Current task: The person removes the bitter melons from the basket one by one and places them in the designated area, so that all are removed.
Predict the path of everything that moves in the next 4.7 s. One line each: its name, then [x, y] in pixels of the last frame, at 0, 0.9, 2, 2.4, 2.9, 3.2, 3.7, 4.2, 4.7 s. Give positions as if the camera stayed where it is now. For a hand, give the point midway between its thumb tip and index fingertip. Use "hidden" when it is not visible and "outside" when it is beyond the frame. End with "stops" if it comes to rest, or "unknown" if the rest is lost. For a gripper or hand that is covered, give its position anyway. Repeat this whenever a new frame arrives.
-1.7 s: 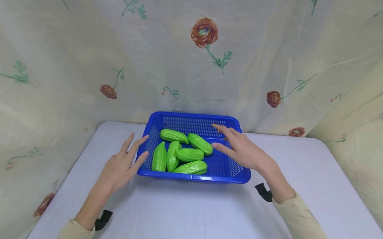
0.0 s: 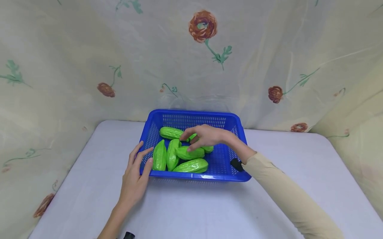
green bitter melon: [190, 153] [190, 153] [205, 134] [227, 125] [245, 120] [251, 124] [250, 135] [250, 140] [249, 141]
right hand: [189, 144] [190, 151] [206, 129] [228, 118] [247, 114] [252, 118] [249, 128] [249, 132] [248, 132]

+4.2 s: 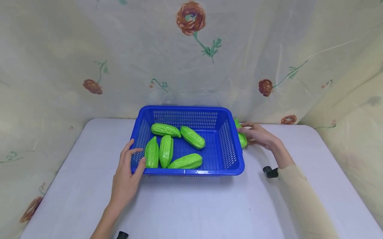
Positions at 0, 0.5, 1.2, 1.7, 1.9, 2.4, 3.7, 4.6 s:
right hand: [241, 127] [240, 126] [240, 111] [218, 112] [208, 118] [186, 131] [185, 151] [187, 157]

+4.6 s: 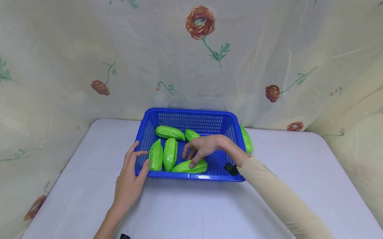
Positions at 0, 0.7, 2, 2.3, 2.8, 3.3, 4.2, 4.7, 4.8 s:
green bitter melon: [190, 167] [192, 166] [204, 151] [213, 143] [229, 136] [246, 128] [258, 135] [257, 138] [255, 138]
right hand: [191, 160] [193, 159] [205, 145] [214, 137] [231, 128] [248, 121] [260, 129] [259, 132] [259, 132]

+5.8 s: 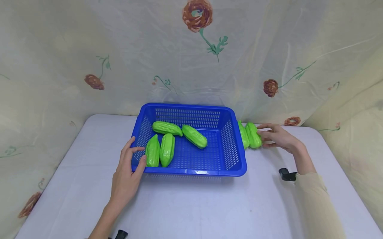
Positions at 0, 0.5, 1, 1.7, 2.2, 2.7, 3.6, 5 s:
right hand: [257, 129] [258, 125] [242, 116] [211, 118] [196, 115] [192, 118] [195, 125] [194, 129]

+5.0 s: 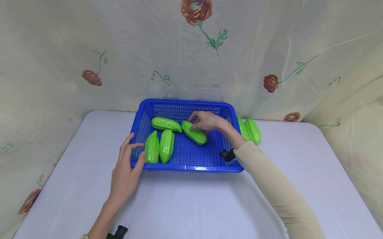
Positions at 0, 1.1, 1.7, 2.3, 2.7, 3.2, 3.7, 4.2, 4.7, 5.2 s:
green bitter melon: [194, 133] [193, 125] [207, 119] [230, 116] [237, 115] [253, 119] [267, 126] [270, 130] [270, 133] [267, 135]
right hand: [194, 126] [194, 116] [208, 110] [233, 106] [241, 106] [257, 109] [271, 117] [275, 120] [274, 122] [270, 124]

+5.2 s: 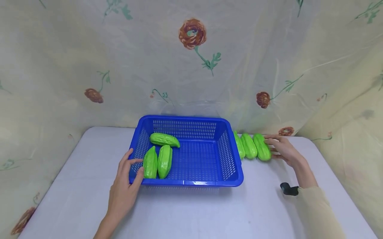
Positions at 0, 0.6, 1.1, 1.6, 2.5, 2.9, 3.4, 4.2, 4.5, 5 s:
right hand: [265, 137] [265, 138] [258, 128] [228, 119] [183, 124] [176, 131] [172, 138] [169, 146] stops

